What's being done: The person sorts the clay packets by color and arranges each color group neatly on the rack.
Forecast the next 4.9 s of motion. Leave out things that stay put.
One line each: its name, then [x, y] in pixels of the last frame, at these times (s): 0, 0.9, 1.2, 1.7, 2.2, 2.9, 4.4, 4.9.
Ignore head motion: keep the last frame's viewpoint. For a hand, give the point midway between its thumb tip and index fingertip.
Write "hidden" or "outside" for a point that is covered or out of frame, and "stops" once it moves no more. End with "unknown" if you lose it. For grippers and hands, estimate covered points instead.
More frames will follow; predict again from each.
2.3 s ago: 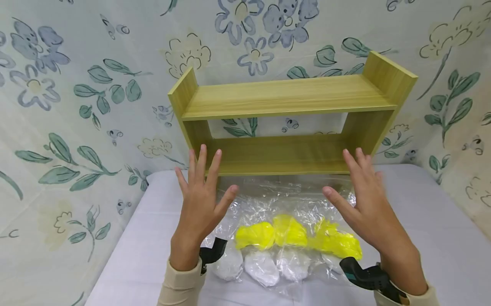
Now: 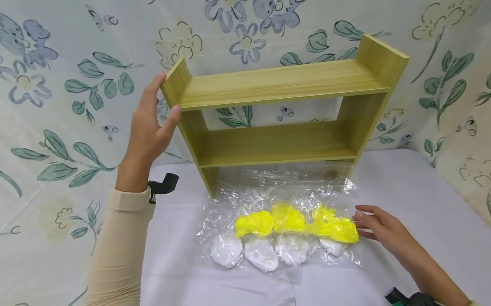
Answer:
bag of flattened yellow clay: [334, 226] [331, 226] [332, 226] [335, 225] [340, 226] [351, 231] hidden hidden
left hand: [174, 91] [172, 86] [174, 81] [169, 80] stops
right hand: [359, 211] [351, 226] [352, 224] [354, 221] [362, 220] [378, 225] unknown

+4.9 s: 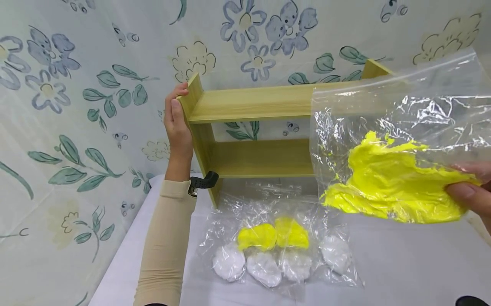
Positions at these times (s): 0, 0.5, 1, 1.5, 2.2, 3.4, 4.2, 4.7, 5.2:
bag of flattened yellow clay: hidden hidden [360, 98] [345, 78] [337, 86] [335, 94] stops

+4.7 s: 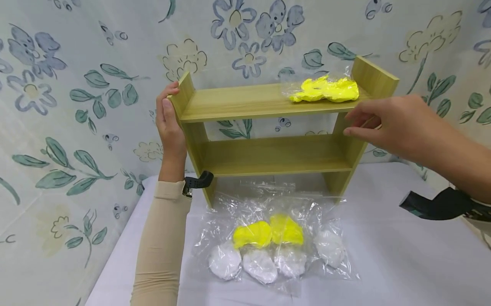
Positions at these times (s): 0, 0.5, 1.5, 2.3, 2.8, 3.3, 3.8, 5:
right hand: [353, 130] [339, 167] [328, 205] [328, 221] [323, 226] [314, 228] [307, 229] [306, 232]

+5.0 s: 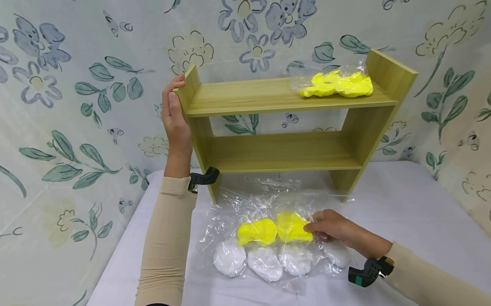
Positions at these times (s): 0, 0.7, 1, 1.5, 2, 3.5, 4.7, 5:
bag of rounded yellow clay: [294, 227] [304, 219] [308, 219] [314, 220] [313, 219] [313, 201] [327, 121] [329, 102]
right hand: [313, 232] [321, 223] [325, 221] [332, 218] [333, 217] [334, 200] [353, 122] [354, 106]

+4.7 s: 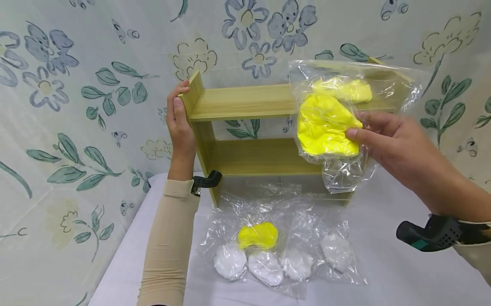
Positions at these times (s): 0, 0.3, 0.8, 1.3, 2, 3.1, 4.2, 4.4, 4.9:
bag of rounded yellow clay: [328, 126] [329, 108] [322, 80] [310, 68] [291, 71] [283, 90] stops
right hand: [352, 128] [353, 112] [348, 77] [332, 57] [306, 58] [309, 85] [333, 71] [339, 74] [346, 98]

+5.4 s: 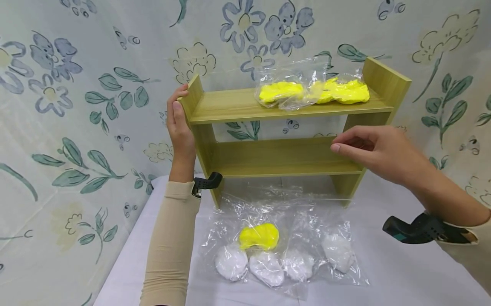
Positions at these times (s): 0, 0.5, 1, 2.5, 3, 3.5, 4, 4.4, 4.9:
right hand: [338, 148] [323, 189] [312, 209] [297, 238] [292, 239] [289, 241] [282, 237] stops

